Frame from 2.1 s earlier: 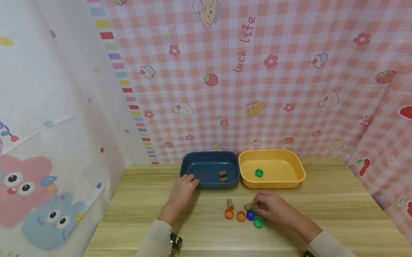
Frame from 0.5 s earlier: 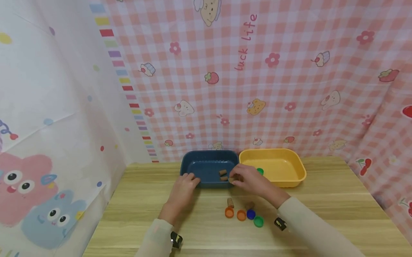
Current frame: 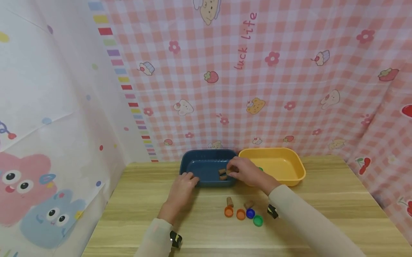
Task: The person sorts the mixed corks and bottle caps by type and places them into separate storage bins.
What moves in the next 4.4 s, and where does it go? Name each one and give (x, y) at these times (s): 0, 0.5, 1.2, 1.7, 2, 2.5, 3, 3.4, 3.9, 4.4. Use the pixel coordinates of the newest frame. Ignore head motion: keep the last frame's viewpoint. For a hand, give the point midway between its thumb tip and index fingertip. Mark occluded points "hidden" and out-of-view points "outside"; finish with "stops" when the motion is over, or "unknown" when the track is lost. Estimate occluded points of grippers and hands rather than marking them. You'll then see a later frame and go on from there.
right hand: (225, 171) (225, 167) (224, 168) (224, 167) (225, 167) (229, 168) (234, 177) (238, 184) (246, 199) (248, 215)

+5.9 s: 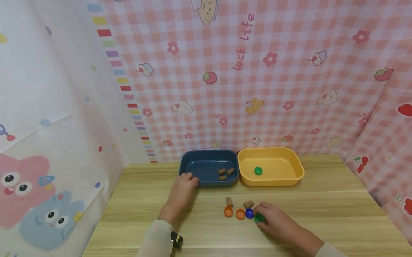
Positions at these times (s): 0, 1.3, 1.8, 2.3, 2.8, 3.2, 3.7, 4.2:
green bottle cap: (259, 218) (267, 185) (271, 171) (271, 167) (270, 165) (271, 165) (269, 169) (270, 171)
right hand: (252, 217) (261, 185) (264, 171) (264, 167) stops

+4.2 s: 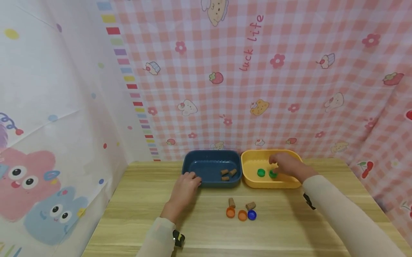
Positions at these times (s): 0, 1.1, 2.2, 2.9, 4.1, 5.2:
blue bottle cap: (252, 215) (252, 215) (252, 215) (252, 215) (254, 215) (259, 208)
right hand: (266, 166) (267, 172) (254, 200) (246, 211) (247, 212) (252, 206)

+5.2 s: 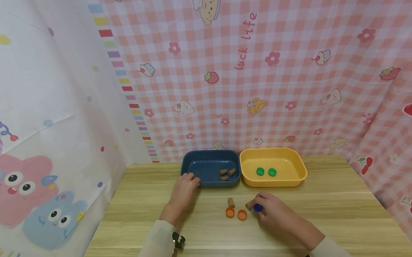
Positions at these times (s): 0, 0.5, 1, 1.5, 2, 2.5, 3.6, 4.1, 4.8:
blue bottle cap: (258, 208) (261, 194) (262, 183) (260, 173) (257, 167) (255, 168) (251, 174) stops
right hand: (251, 205) (256, 194) (256, 182) (255, 174) (251, 167) (249, 167) (246, 167) (246, 164) (248, 170)

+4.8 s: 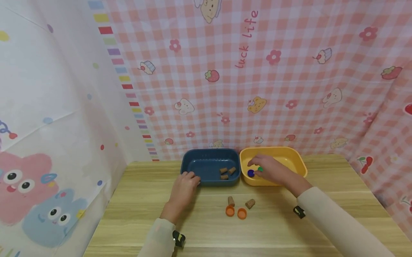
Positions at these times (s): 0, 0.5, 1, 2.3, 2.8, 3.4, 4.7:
brown cork: (250, 203) (250, 203) (250, 203) (250, 204) (250, 204) (250, 204) (241, 179)
right hand: (248, 169) (248, 181) (243, 196) (245, 202) (245, 202) (244, 202) (236, 179)

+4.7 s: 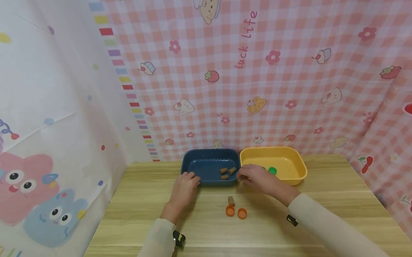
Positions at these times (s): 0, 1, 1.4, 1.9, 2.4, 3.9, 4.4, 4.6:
brown cork: (241, 179) (230, 169) (230, 169) (231, 170) hidden (233, 172) stops
right hand: (236, 178) (227, 167) (225, 168) (225, 168) (224, 169) (234, 188) (236, 207) (237, 210)

